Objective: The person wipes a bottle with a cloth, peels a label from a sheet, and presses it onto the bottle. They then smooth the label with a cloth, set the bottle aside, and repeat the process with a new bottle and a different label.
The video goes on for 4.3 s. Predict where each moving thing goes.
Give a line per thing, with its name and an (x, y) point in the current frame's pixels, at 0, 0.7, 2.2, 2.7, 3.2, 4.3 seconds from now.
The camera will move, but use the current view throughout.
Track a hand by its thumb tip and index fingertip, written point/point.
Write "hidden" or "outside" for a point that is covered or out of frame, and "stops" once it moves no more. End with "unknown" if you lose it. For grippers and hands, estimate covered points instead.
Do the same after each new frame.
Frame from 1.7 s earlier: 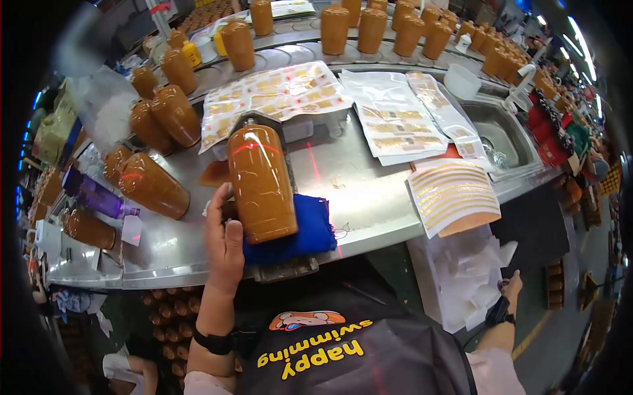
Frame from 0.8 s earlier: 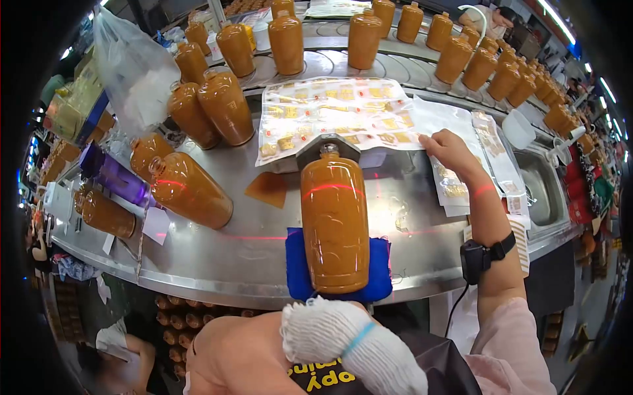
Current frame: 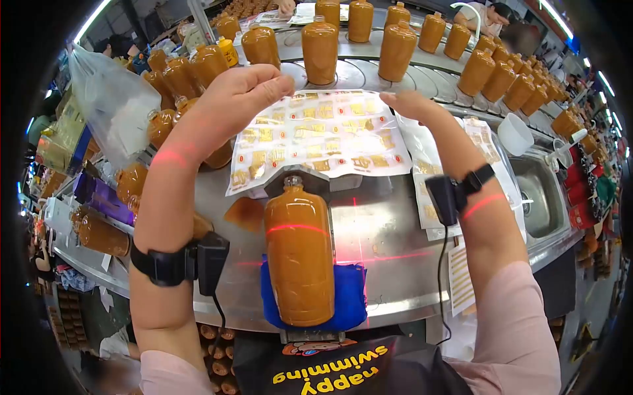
large white decal sheet: (302, 136) (303, 128) (302, 141) (295, 137) (287, 139) (291, 134)
narrow white decal sheet strip: (381, 132) (365, 107) (361, 125) (353, 123) (359, 133) (375, 202)
left hand: (287, 84)/(287, 97) (312, 74)/(315, 78) (309, 84)/(305, 82) (301, 76)/(300, 73) (304, 150)/(314, 131) (305, 148)/(316, 127)
right hand: (379, 97)/(396, 104) (384, 88)/(385, 86) (350, 96)/(348, 94) (369, 125)/(362, 122) (374, 130)/(372, 126) (483, 205)/(469, 193)

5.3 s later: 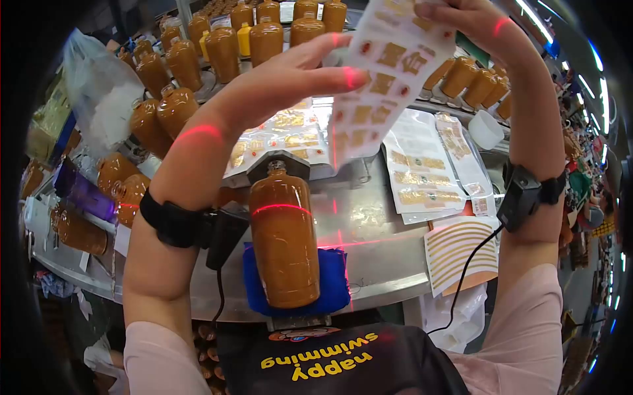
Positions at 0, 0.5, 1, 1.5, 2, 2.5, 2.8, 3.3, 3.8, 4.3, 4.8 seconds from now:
narrow white decal sheet strip: (386, 74) (333, 89) (355, 116) (356, 125) stops
gold Chinese character decal: hidden hidden hidden hidden (359, 130) (325, 141) (320, 185) (307, 204) (295, 222) (285, 237) (281, 228)
dark green squeegee: (421, 126) (405, 114) hidden hidden hidden hidden hidden hidden hidden hidden hidden
small white cloth: hidden hidden (299, 92) (250, 139) (278, 163) (315, 194) (272, 156) (262, 217) (245, 248) (241, 248) hidden
left hand: (355, 73)/(364, 52) (298, 69)/(315, 61) (302, 78)/(306, 80) (237, 147)/(246, 126) (251, 244)/(243, 212) (294, 188)/(319, 180) (302, 190)/(299, 186) (313, 274)/(290, 210) (308, 303)/(254, 232) (276, 281)/(240, 210) (281, 253)/(250, 198)
right hand: (427, 16)/(418, 18) (392, 76)/(380, 85) (380, 116)/(377, 119) (375, 133)/(381, 139) (382, 127)/(387, 130) (340, 123)/(345, 133) (368, 154)/(365, 136) (452, 133)/(457, 131) (445, 147)/(450, 147) (298, 212)/(308, 208) (285, 205)/(295, 197)

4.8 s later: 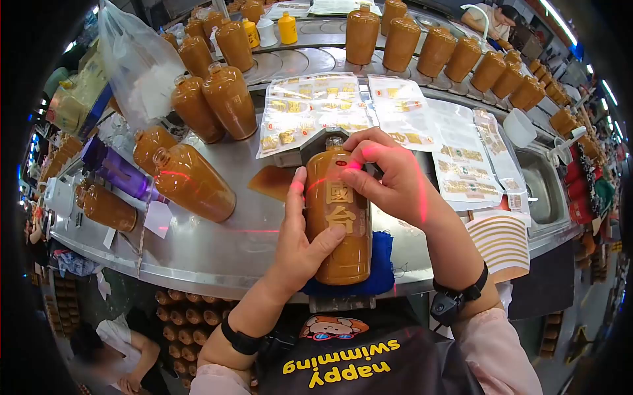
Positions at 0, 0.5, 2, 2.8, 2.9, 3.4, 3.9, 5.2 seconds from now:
small white cloth: hidden hidden hidden hidden hidden hidden (311, 167) (335, 161)
left hand: (341, 224)/(307, 171) (329, 215)/(304, 169) (331, 215)/(306, 169) (323, 207)/(306, 169) (320, 194)/(307, 166) (329, 175)/(315, 157) (325, 217)/(308, 169) (328, 182)/(334, 152)
right hand: (346, 177)/(355, 170) (343, 175)/(352, 169) (363, 215)/(368, 168) (350, 221)/(368, 169) stops

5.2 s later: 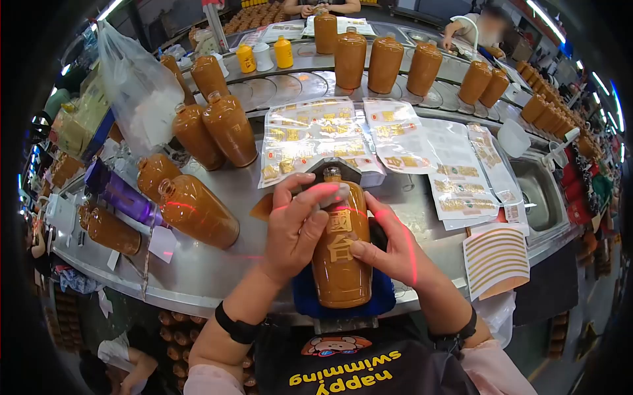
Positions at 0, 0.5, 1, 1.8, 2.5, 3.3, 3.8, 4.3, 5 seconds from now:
dark green squeegee: (377, 233) (395, 190) (384, 193) (376, 210) (376, 220) (382, 213) (339, 202) (373, 232) (392, 229)
small white cloth: (334, 194) (322, 175) (316, 176) (303, 218) (317, 209) (322, 221) (302, 236) (327, 218) (327, 210)
left hand: (328, 214)/(333, 184) (328, 187)/(323, 167) (319, 194)/(309, 168) (328, 249)/(329, 213) (339, 244)/(346, 212) (345, 259)/(347, 213) (312, 274)/(295, 230) (342, 268)/(326, 213) (352, 248)/(353, 203)
right hand: (351, 248)/(364, 195) (382, 200)/(390, 158) (375, 179)/(374, 164) (370, 198)/(369, 182) (374, 204)/(370, 198) (377, 202)/(377, 191) (353, 233)/(340, 223) (373, 212)/(369, 213) (393, 213)/(390, 209)

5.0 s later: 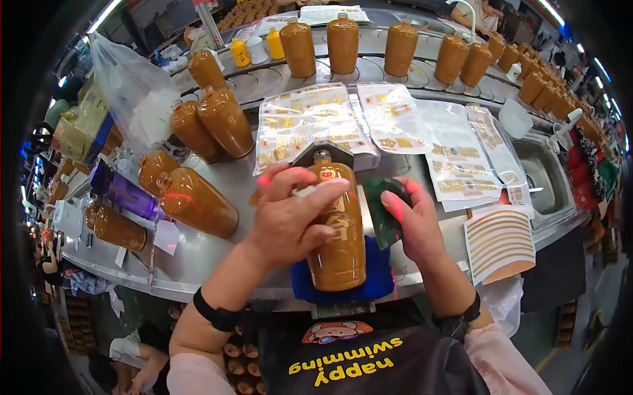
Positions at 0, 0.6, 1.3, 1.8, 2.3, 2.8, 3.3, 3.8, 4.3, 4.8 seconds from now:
gold decal with green seal: hidden hidden hidden hidden hidden (448, 148) (443, 123) (449, 131) (450, 102) (354, 263)
dark green squeegee: (384, 209) (373, 226) (372, 227) (372, 225) (321, 228) hidden hidden hidden hidden (455, 245)
small white cloth: (312, 191) (331, 223) (331, 243) (303, 222) (301, 216) (306, 190) (296, 198) (295, 198) (304, 184) hidden
left hand: (337, 228)/(339, 183) (349, 276)/(355, 225) (358, 293)/(357, 237) (331, 259)/(321, 207) (308, 259)/(293, 208) (311, 243)/(296, 189) (305, 245)/(287, 196) (305, 245)/(288, 197) (315, 232)/(297, 185) (319, 278)/(324, 272)
right hand: (383, 193)/(382, 190) (372, 211)/(366, 203) (373, 211)/(366, 205) (373, 212)/(368, 205) (346, 245)/(349, 235) (471, 153)/(466, 148) (447, 106)/(457, 98) (451, 119)/(460, 107) (455, 95)/(459, 92) (400, 253)/(421, 247)

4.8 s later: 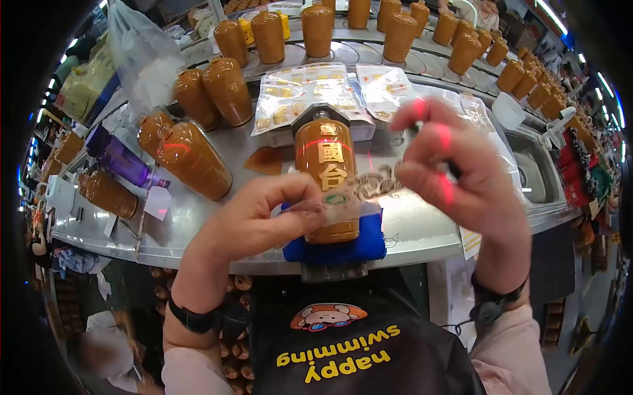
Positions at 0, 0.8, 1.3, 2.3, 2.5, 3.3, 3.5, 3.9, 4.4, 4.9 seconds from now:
gold decal with green seal: (351, 192) (335, 208) stops
dark green squeegee: (450, 168) (401, 208) (396, 206) (375, 202) stops
left hand: (314, 214)/(320, 211) (304, 207)/(300, 220) (306, 206)/(299, 220) (306, 206)/(299, 219) (298, 208)/(294, 203) (319, 209)/(296, 169) (325, 211)/(294, 168) (328, 206)/(294, 166) (337, 204)/(294, 159) (339, 206)/(292, 158)
right hand: (398, 175)/(417, 171) (371, 208)/(378, 211) (369, 207)/(377, 211) (347, 211)/(365, 203) (350, 211)/(366, 203) (347, 212)/(363, 202) (346, 211)/(363, 203) (347, 208)/(363, 202) (351, 208)/(364, 203) (353, 207)/(364, 203)

